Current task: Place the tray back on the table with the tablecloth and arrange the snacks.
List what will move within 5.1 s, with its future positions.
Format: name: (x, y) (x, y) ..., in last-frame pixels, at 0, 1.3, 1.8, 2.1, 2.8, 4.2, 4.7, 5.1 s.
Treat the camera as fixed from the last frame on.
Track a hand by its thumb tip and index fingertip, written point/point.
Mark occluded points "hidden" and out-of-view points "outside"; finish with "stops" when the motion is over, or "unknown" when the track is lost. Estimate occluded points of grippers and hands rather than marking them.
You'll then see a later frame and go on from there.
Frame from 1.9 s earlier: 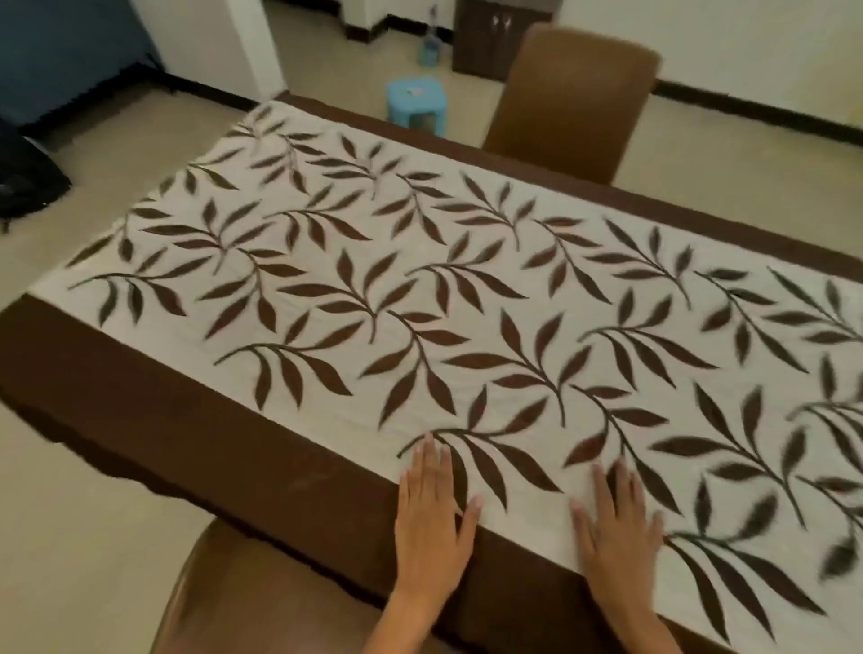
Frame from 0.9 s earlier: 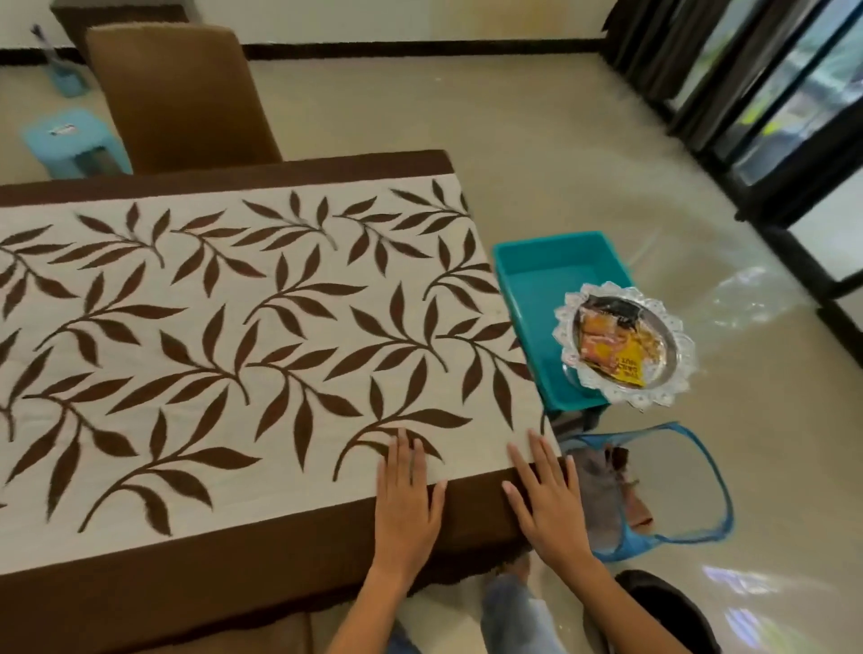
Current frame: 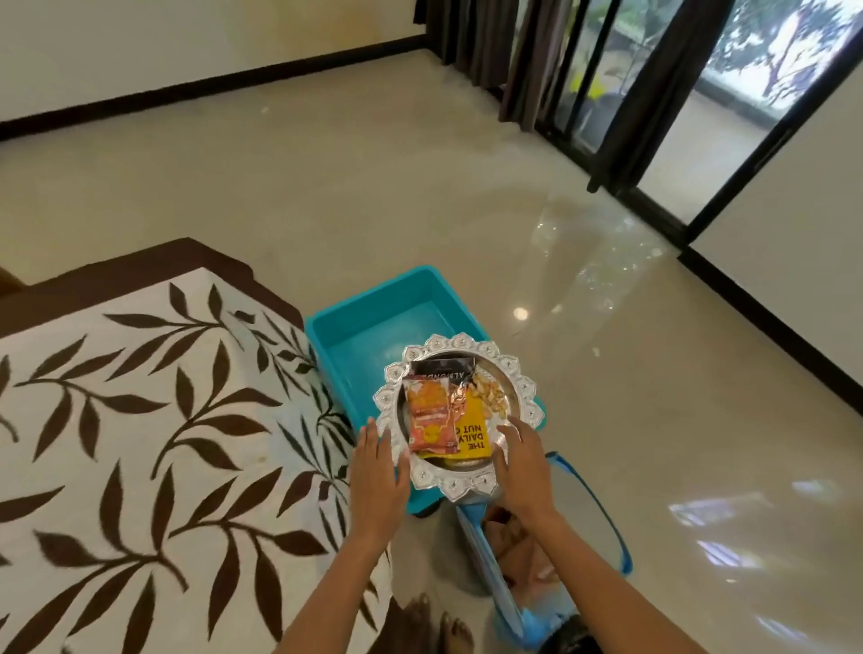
ornate silver tray with snack packets: (457, 415) (373, 343) outside outside outside outside stops
handful of nut shells: (491, 392) (424, 300) outside outside outside hidden hidden outside
left hand: (404, 446)/(385, 421) (257, 411)/(239, 388) outside outside outside outside outside outside
right hand: (496, 445)/(499, 436) (464, 341)/(476, 278) outside outside outside outside outside outside

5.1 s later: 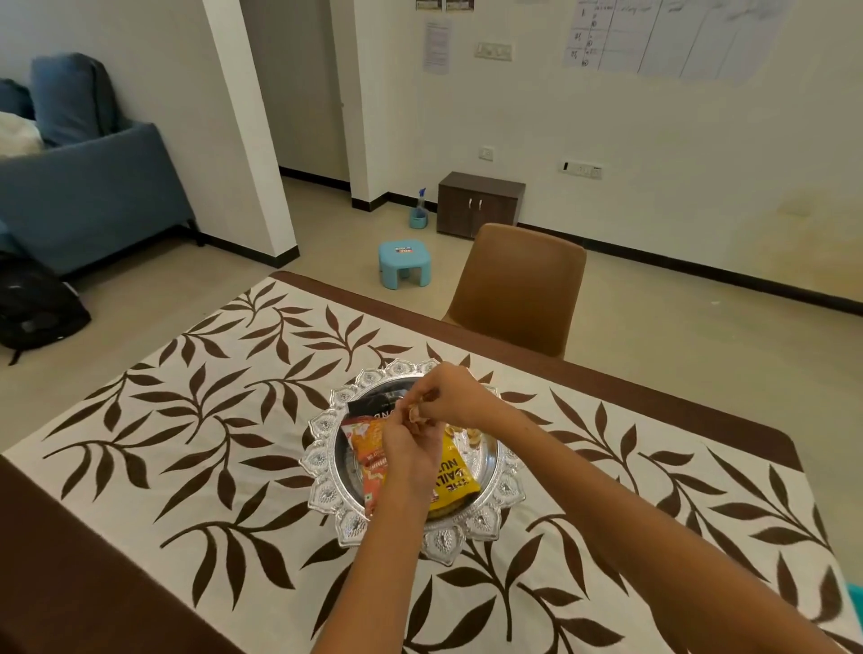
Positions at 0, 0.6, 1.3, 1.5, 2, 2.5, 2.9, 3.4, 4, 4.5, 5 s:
handful of nut shells: (417, 419) (399, 425) (409, 433) (415, 427) (411, 432) (416, 436) (409, 436) (400, 437) (417, 440) (411, 439) (408, 444)
left hand: (409, 401)/(424, 393) (391, 405)/(413, 393) (414, 411)/(420, 406) (416, 410)/(427, 403) (412, 416)/(426, 405) (416, 421)/(430, 412) (409, 419)/(424, 410) (396, 424)/(409, 412) (418, 420)/(425, 415) (411, 419)/(427, 410) (410, 426)/(423, 417)
right hand: (422, 406)/(401, 404) (445, 390)/(430, 381) (417, 402)/(408, 394) (434, 386)/(422, 382) (451, 446)/(447, 434) (436, 406)/(434, 401) (447, 392)/(440, 385) (443, 431)/(435, 425) (412, 417)/(411, 410) (458, 391)/(449, 385) (459, 441)/(452, 434)

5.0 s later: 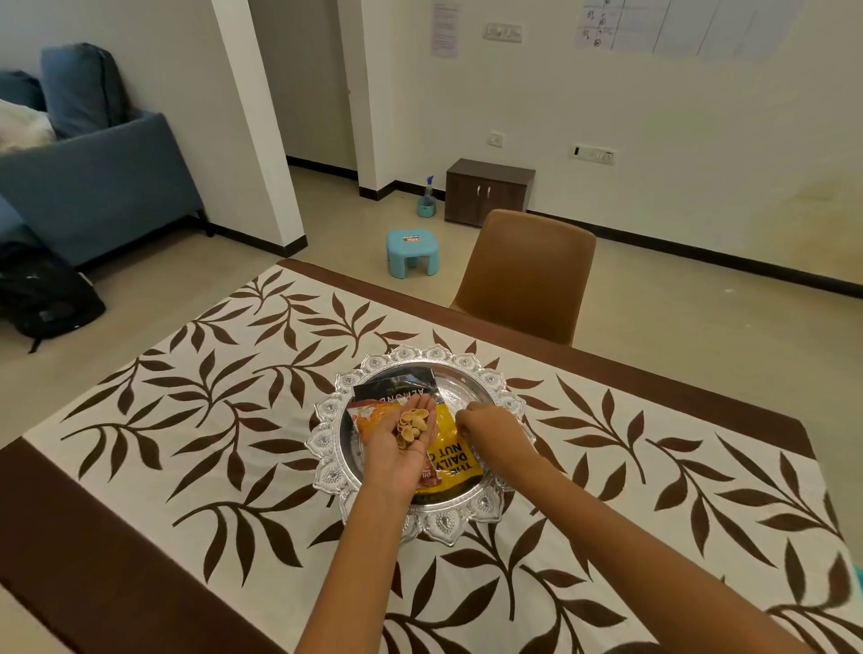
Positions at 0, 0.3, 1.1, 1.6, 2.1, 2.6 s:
handful of nut shells: (411, 426) (415, 427) (518, 521) outside hidden hidden
left hand: (413, 408)/(427, 399) (414, 409)/(430, 400) (518, 492)/(535, 481) outside unknown
right hand: (462, 424)/(456, 417) (452, 382)/(449, 378) (554, 482)/(532, 462) outside unknown

